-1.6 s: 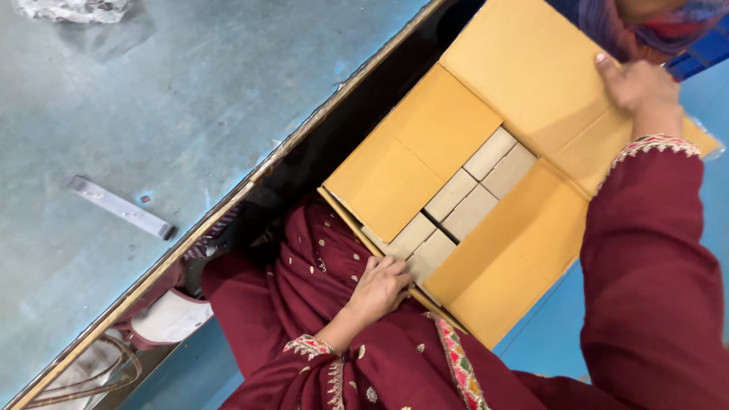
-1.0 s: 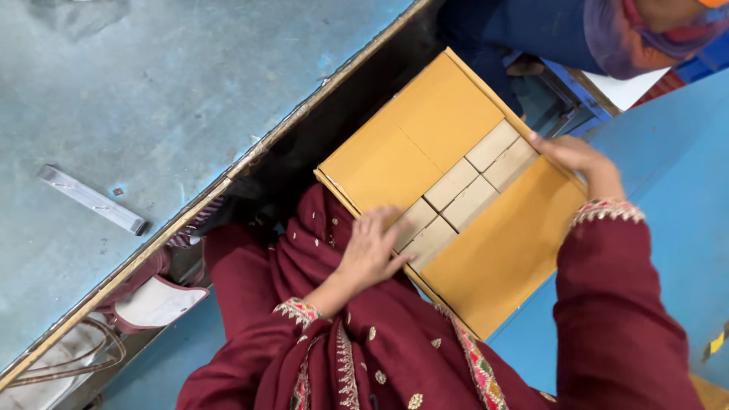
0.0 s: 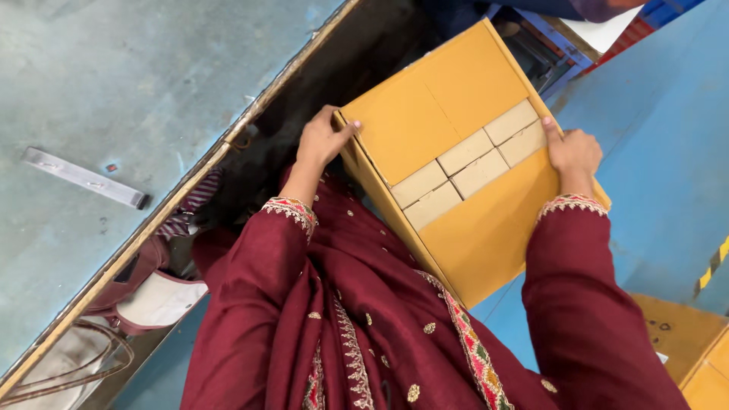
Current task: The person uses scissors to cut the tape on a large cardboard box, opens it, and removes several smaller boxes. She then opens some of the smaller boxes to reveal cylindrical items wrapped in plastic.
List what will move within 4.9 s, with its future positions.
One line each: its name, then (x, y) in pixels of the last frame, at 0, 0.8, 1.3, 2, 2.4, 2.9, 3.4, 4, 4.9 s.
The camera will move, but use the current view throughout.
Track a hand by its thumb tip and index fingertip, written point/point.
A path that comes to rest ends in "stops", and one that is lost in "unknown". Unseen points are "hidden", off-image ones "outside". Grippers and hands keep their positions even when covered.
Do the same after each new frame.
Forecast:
large yellow cardboard box: (469, 169) (472, 188) (479, 186) (479, 183) (489, 179) (509, 178) (492, 194) (483, 183) (467, 174)
left hand: (358, 122)/(341, 109) (406, 225)/(388, 177) (413, 208)/(420, 189) (304, 98)/(304, 76) (321, 101)/(318, 78) (327, 106)/(325, 88) (338, 160)/(335, 147) (376, 175)/(359, 154) (357, 125)/(356, 120)
right hand: (544, 116)/(561, 140) (527, 123)/(546, 138) (533, 122)/(552, 132) (543, 120)/(560, 127) (562, 120)/(577, 129) (586, 118)/(598, 125) (561, 126)/(577, 136) (639, 186)/(645, 190) (567, 252)/(551, 232)

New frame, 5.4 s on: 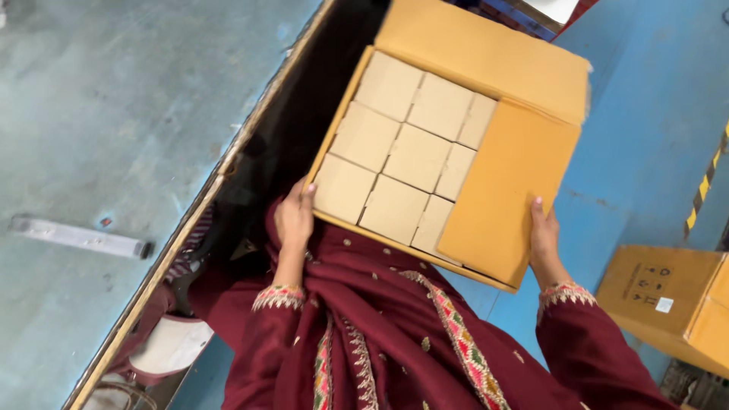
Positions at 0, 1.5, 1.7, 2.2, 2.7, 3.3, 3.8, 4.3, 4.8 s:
large yellow cardboard box: (436, 165) (440, 158) (444, 160) (454, 163) (444, 166) stops
left hand: (311, 183)/(307, 175) (307, 172)/(304, 161) (309, 175)/(305, 164) (319, 182)/(306, 168) (416, 269)/(423, 249) (423, 278)/(429, 267) (474, 238)/(471, 239) (465, 236)/(470, 237) (477, 245)/(486, 250)
right hand: (541, 199)/(537, 192) (523, 214)/(534, 217) (530, 210)/(524, 219) (544, 216)/(562, 208) (289, 313)/(285, 306) (263, 320)/(265, 311) (273, 306)/(267, 301) stops

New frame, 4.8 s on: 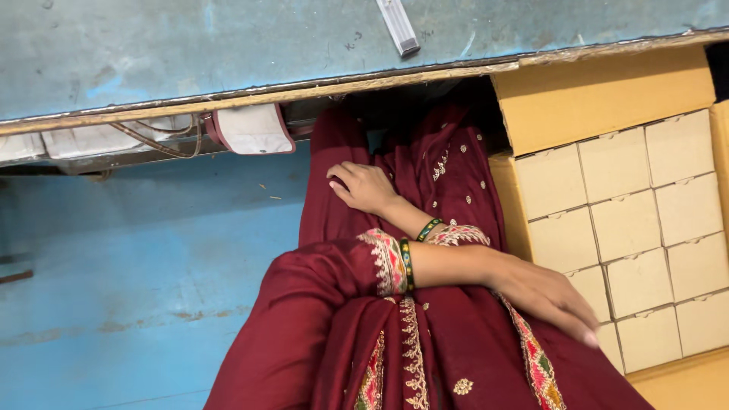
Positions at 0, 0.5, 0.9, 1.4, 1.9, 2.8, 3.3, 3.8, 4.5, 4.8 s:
left hand: (583, 336)/(566, 340) (552, 330)/(536, 326) (535, 331)/(533, 322) (540, 348)/(530, 337) (537, 340)/(534, 333) (548, 340)/(526, 321) (528, 337)/(531, 329) (536, 341)/(537, 333) (535, 338)/(537, 333) (513, 332)/(515, 323)
right hand: (333, 184)/(334, 175) (322, 183)/(325, 176) (315, 185)/(316, 177) (315, 185)/(316, 175) (316, 184)/(317, 173) (320, 183)/(321, 173) (315, 185)/(317, 174) (314, 185)/(316, 175) (309, 184)/(311, 172) (302, 181)/(303, 169)

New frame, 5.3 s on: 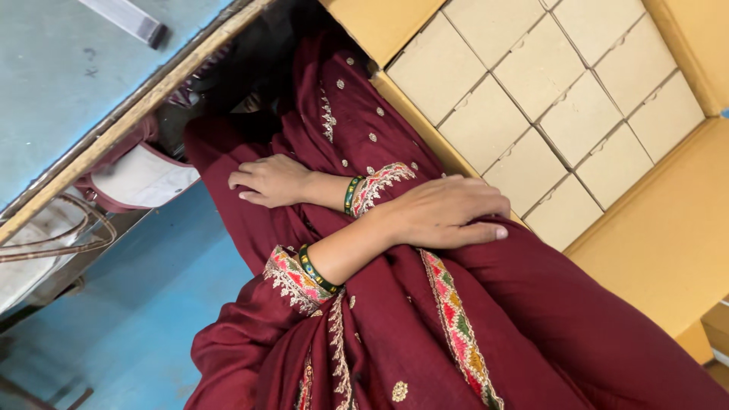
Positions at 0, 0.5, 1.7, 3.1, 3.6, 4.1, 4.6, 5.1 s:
slim clear plastic case: (120, 14) (120, 14) (120, 14) (120, 14) outside outside (284, 168) hidden
left hand: (501, 235)/(500, 221) (494, 233)/(492, 218) (511, 221)/(510, 201) (228, 6)/outside (219, 19)/outside (224, 12)/outside (264, 203)/(267, 191) (289, 37)/(271, 18)
right hand: (241, 198)/(234, 186) (248, 195)/(242, 182) (261, 183)/(255, 171) (315, 172)/(302, 158) (660, 291)/(648, 343) (560, 326)/(557, 298) (401, 82)/(405, 56) (381, 75)/(390, 31)

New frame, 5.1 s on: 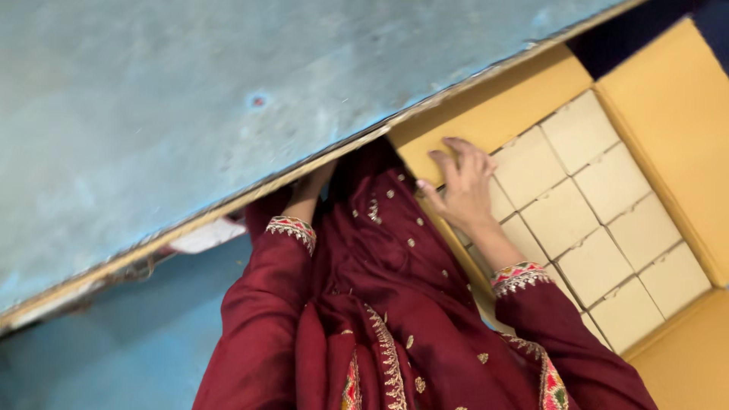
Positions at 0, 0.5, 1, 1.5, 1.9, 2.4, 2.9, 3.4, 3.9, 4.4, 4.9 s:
left hand: (348, 136)/(337, 120) (350, 125)/(340, 109) (344, 147)/(335, 129) (286, 193)/(272, 174) (326, 235)/(324, 223) (298, 193)/(299, 184) (131, 221)/(140, 202) (236, 231)/(206, 217) (366, 239)/(369, 222) (352, 224)/(360, 219) (341, 221)/(349, 216)
right hand: (420, 184)/(435, 154) (394, 200)/(410, 172) (393, 197)/(409, 171) (405, 163)/(419, 144) (492, 166)/(529, 140) (510, 146)/(542, 128) (524, 132)/(540, 139) (502, 141)/(535, 116) (487, 162)/(486, 143) (476, 179)/(487, 144) (482, 171)/(503, 139)

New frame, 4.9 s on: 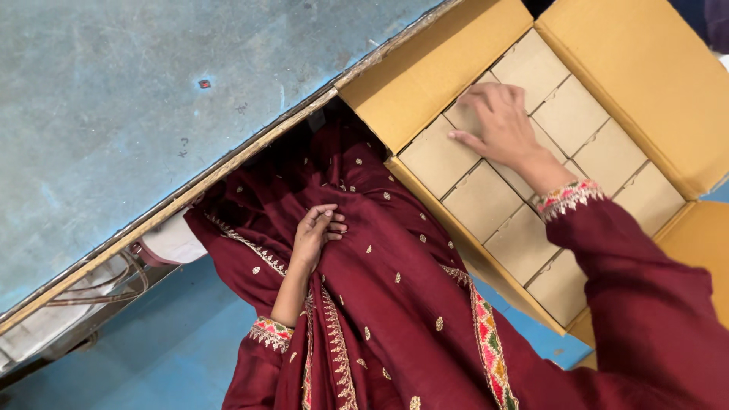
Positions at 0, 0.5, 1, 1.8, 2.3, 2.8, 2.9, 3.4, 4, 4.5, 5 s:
small beige cardboard box: (478, 110) (478, 110) (478, 110) (487, 116) (509, 97) (462, 199) (442, 212) (479, 170) (481, 156) (467, 158) (466, 156)
left hand: (328, 211)/(335, 205) (329, 208)/(337, 203) (333, 201)/(342, 197) (324, 199)/(334, 197) (323, 198)/(333, 193) (346, 197)/(350, 190) (335, 203)/(339, 194) (421, 195)/(417, 163) (456, 185)/(475, 161) (462, 208)/(449, 174) (452, 178)/(444, 164)
right hand: (453, 134)/(467, 99) (466, 129)/(510, 81) (478, 99)/(512, 80) (489, 92)/(509, 105) (535, 43)/(535, 53) (500, 67)/(522, 76) (470, 90)/(497, 92) (452, 93)/(478, 91) (477, 102)/(488, 71) (456, 146)/(453, 113) (472, 170)/(492, 88)

